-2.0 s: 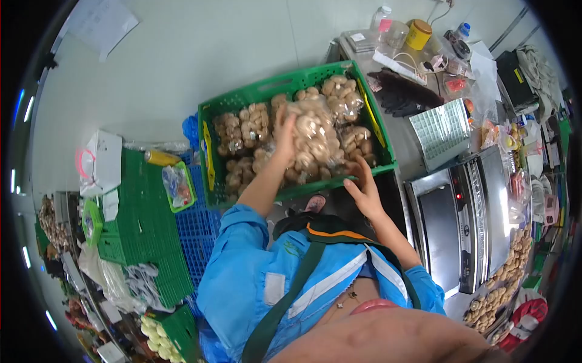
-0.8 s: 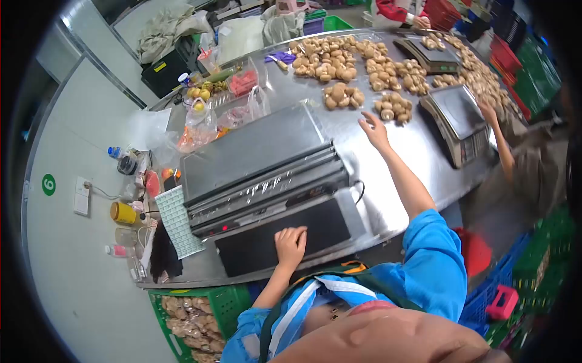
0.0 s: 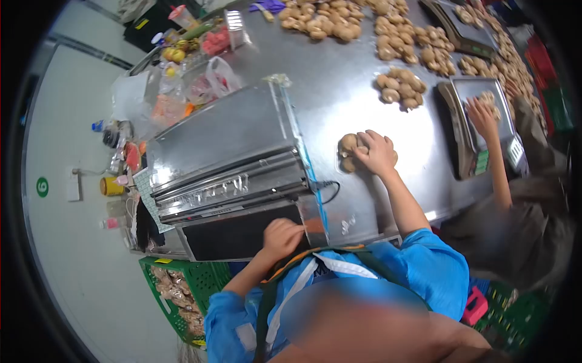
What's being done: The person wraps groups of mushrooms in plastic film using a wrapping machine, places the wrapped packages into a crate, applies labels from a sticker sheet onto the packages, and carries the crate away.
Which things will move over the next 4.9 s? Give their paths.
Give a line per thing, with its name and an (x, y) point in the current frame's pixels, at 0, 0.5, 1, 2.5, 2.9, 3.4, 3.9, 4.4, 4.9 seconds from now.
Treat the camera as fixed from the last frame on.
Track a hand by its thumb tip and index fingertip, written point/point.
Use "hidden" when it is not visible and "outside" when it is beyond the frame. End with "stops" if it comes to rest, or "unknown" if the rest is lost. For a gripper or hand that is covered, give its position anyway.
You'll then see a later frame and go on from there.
tray of mushrooms: (357, 152) (384, 174) (235, 147) (187, 164) (200, 226) (248, 264) (246, 296) (187, 311) (178, 302)
left hand: (300, 231)/(302, 228) (390, 184)/(382, 155) (242, 151)/(219, 122) (163, 156)/(169, 150) (169, 220)/(180, 227) (214, 265)/(216, 276) (221, 295)/(238, 297) (181, 315)/(176, 306) (166, 308)/(171, 309)
right hand: (356, 149)/(361, 135) (393, 169)/(407, 159) (247, 134)/(259, 110) (193, 141)/(196, 137) (219, 208)/(226, 213) (285, 262)/(285, 269) (250, 276)/(243, 266) (181, 319)/(165, 299) (190, 299)/(186, 290)

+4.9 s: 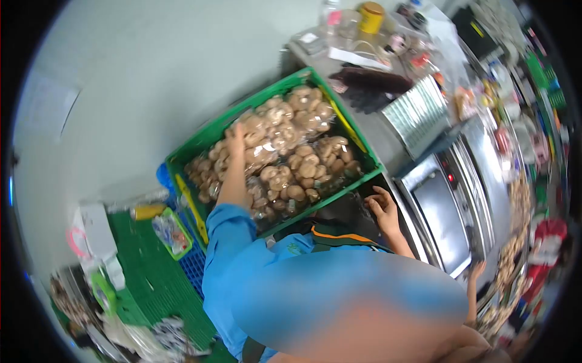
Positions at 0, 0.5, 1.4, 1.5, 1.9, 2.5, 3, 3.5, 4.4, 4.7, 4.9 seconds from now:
tray of mushrooms: (508, 265) (508, 265) (477, 268) (476, 272) (507, 251) (487, 179) (485, 176) (485, 176) (443, 217) (431, 234) (398, 243)
left hand: (239, 123)/(230, 127) (459, 255)/(463, 254) (481, 268)/(480, 252) (481, 270)/(481, 255) (514, 252)/(518, 235) (504, 165)/(500, 153) (470, 165)/(476, 174) (498, 146)/(498, 145) (457, 193)/(450, 199) (440, 194)/(432, 204) (397, 219)/(394, 221)
right hand: (371, 201)/(374, 188) (467, 285)/(468, 283) (482, 271)/(484, 268) (482, 275)/(484, 274) (516, 259)/(518, 261) (503, 196)/(510, 204) (490, 226)/(494, 217) (514, 182)/(512, 181) (468, 239)/(462, 240) (465, 258)/(462, 260) (430, 259)/(424, 256)

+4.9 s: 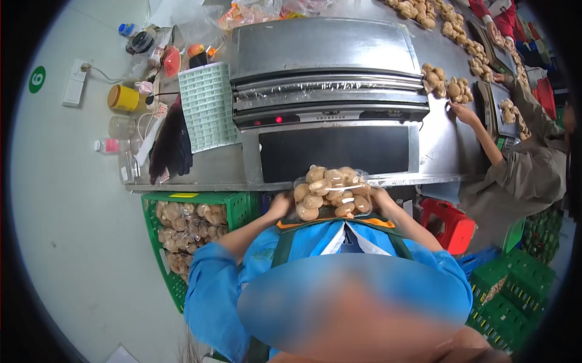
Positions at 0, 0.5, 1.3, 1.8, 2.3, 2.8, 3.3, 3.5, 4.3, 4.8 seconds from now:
tray of mushrooms: (332, 193) (347, 228) (195, 285) (186, 279) (189, 282) stops
tray of mushrooms: (459, 90) (459, 90) (459, 90) (459, 90) (459, 90) (454, 113) (460, 80) (382, 40) (328, 40) (328, 40)
left hand: (296, 194)/(298, 195) (349, 227)/(358, 229) (185, 302)/(188, 296) (172, 293)/(169, 296) (428, 166)/(432, 157) (466, 119)/(452, 96) (468, 88)/(460, 60) (384, 40)/(365, 16) (250, 92)/(273, 78) (249, 34)/(259, 36)
right hand: (364, 187)/(356, 188) (355, 221)/(343, 202) (228, 283)/(216, 273) (247, 261)/(242, 251) (471, 135)/(470, 131) (466, 107)/(468, 101) (478, 78)/(481, 72) (410, 32)/(415, 24) (390, 88)/(372, 76) (426, 48)/(419, 46)

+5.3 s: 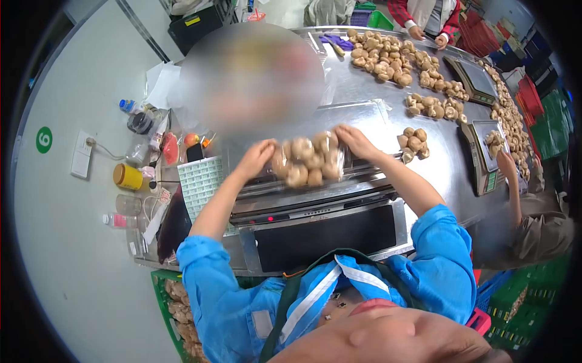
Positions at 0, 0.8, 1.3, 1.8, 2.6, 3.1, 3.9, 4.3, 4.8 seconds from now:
tray of mushrooms: (307, 161) (332, 266) (345, 292) (250, 325) outside stops
tray of mushrooms: (413, 144) (413, 144) (413, 144) (413, 144) (413, 144) (413, 144) (439, 140) (344, 121) (307, 145)
left hand: (273, 149)/(277, 147) (273, 268)/(276, 282) (329, 299)/(336, 299) (239, 348)/(236, 331) outside (379, 265)/(384, 255) (440, 144)/(424, 131) (343, 122)/(318, 112) (259, 180)/(265, 167)
right hand: (338, 131)/(333, 135) (382, 245)/(379, 254) (345, 286)/(342, 287) (259, 321)/(250, 307) (260, 340)/(255, 333) (439, 202)/(434, 196) (450, 135)/(449, 126) (360, 107)/(358, 96) (352, 143)/(348, 125)

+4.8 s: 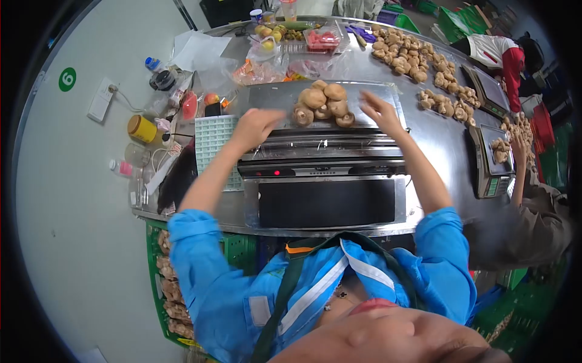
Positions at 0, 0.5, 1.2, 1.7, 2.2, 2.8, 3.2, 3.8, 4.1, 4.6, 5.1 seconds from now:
tray of mushrooms: (323, 103) (323, 103) (322, 108) (320, 125) (324, 190) (319, 235) (300, 290) (208, 281) (208, 249) (202, 251) (202, 251)
tray of mushrooms: (500, 151) (500, 151) (500, 151) (500, 151) (500, 151) (500, 151) (500, 151) (500, 151) (500, 151) (500, 151) (419, 164)
left hand: (275, 125)/(282, 115) (269, 135)/(272, 128) (289, 109)/(293, 102) (288, 120)/(290, 123) (290, 191)/(292, 198) (307, 238)/(316, 237) (304, 273)/(325, 274) (198, 278)/(188, 269) (194, 254)/(197, 258) (232, 251)/(226, 241) (433, 154)/(413, 145)
right hand: (363, 107)/(361, 92) (383, 132)/(381, 134) (355, 101)/(348, 98) (355, 117)/(351, 119) (359, 191)/(357, 190) (304, 237)/(302, 236) (314, 303)/(288, 276) (211, 286)/(210, 254) (231, 261)/(231, 245) (378, 221)/(381, 213) (446, 151)/(446, 150)

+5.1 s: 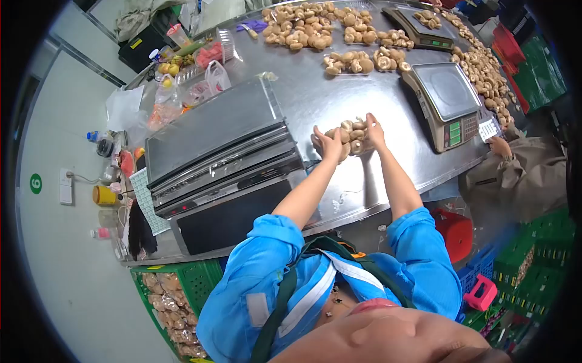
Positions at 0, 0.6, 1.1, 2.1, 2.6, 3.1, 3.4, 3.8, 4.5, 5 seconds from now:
tray of mushrooms: (348, 138) (287, 95) (173, 145) (182, 141) (182, 141) (182, 141) (182, 141) (185, 147) (212, 225) (233, 258)
left hand: (340, 129)/(314, 127) (281, 90)/(254, 86) (159, 147)/(149, 140) (163, 193)/(166, 183) (160, 192)/(165, 184) (163, 195)/(167, 189) (98, 149)/(103, 145) (165, 143)/(169, 140) (181, 230)/(189, 235) (245, 255)/(248, 248)
right hand: (366, 116)/(370, 113) (309, 81)/(317, 68) (193, 123)/(201, 106) (186, 106)/(186, 94) (168, 142)/(163, 129) (223, 163)/(213, 161) (180, 77)/(175, 79) (202, 117)/(205, 118) (250, 213)/(253, 216) (216, 260)/(214, 260)

